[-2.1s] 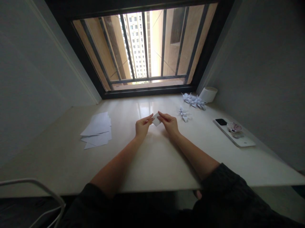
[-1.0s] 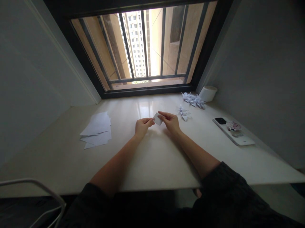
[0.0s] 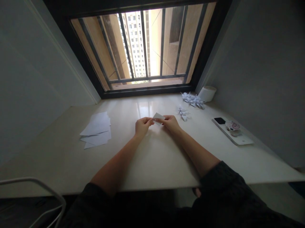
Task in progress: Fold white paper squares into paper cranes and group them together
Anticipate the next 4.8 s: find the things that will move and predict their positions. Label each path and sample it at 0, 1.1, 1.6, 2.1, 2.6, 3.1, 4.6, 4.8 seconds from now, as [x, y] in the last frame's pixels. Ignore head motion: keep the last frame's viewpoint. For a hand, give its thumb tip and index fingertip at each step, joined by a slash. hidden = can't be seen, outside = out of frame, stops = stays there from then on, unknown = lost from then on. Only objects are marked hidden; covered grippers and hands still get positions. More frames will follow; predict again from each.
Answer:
left hand: [154, 119]/[154, 119] [153, 119]/[153, 121] [152, 118]/[153, 120] [155, 120]/[154, 122] [154, 119]/[156, 123] [146, 114]/[151, 119] [154, 118]/[154, 114] [154, 118]/[153, 117]
right hand: [156, 119]/[157, 121] [158, 116]/[157, 117] [155, 119]/[155, 122] [158, 117]/[158, 120] [159, 116]/[159, 119] [158, 116]/[158, 120] [157, 117]/[155, 113] [157, 117]/[155, 114]

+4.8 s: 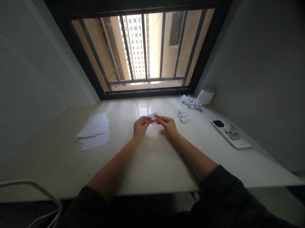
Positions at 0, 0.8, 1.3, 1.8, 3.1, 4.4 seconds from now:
left hand: [153, 120]/[152, 119] [150, 118]/[149, 118] [151, 118]/[149, 118] [150, 118]/[148, 120] [151, 118]/[145, 120] [151, 120]/[148, 120]

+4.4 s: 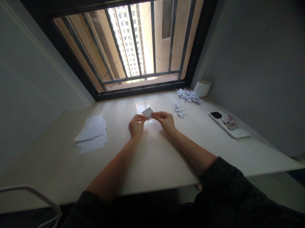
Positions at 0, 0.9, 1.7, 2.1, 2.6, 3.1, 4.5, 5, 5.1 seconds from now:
small folded white paper: [148, 113] [148, 114] [148, 115] [146, 115] [148, 120] [147, 118] [150, 115] stops
left hand: [148, 118]/[145, 118] [149, 117]/[148, 120] [147, 116]/[147, 119] [142, 114]/[144, 117] [147, 116]/[142, 112] [147, 116]/[143, 112] [149, 119]/[148, 120] [149, 118]/[148, 119] [149, 118]/[147, 117]
right hand: [152, 117]/[152, 114] [152, 116]/[153, 114] [152, 117]/[154, 115] [149, 121]/[150, 121] [150, 122]/[149, 117] [150, 124]/[149, 115] [154, 119]/[152, 117] stops

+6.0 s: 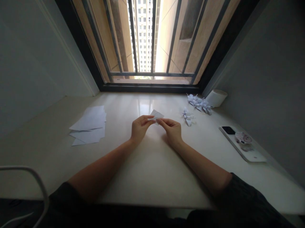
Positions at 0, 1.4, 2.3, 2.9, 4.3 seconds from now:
left hand: [156, 122]/[154, 117] [155, 120]/[150, 117] [157, 122]/[158, 124] [158, 122]/[159, 125] [156, 123]/[156, 117]
right hand: [158, 121]/[158, 119] [159, 121]/[166, 124] [161, 119]/[168, 122] [163, 118]/[167, 120] [157, 124]/[160, 120]

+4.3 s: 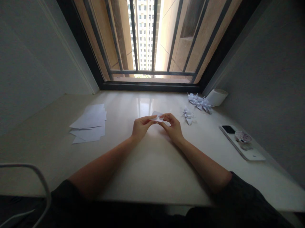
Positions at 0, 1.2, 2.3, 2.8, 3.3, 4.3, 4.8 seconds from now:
left hand: [157, 121]/[156, 116] [156, 120]/[155, 115] [156, 119]/[150, 111] [158, 121]/[155, 113] [156, 119]/[153, 113] [152, 117]/[149, 113] [156, 119]/[156, 117]
right hand: [158, 122]/[161, 119] [160, 119]/[160, 118] [161, 118]/[164, 117] [160, 121]/[165, 116] [163, 118]/[165, 116] [154, 126]/[155, 119] [159, 120]/[158, 117]

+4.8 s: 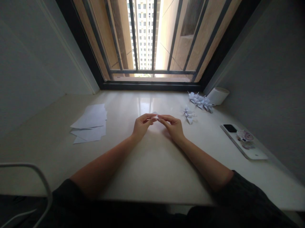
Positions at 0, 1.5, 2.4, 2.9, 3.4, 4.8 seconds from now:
left hand: [157, 119]/[156, 116] [154, 117]/[152, 117] [157, 119]/[147, 116] [156, 118]/[152, 111] [157, 119]/[156, 120] [155, 116]/[157, 119]
right hand: [160, 119]/[158, 116] [159, 120]/[160, 118] [160, 121]/[166, 121] [161, 119]/[162, 117] stops

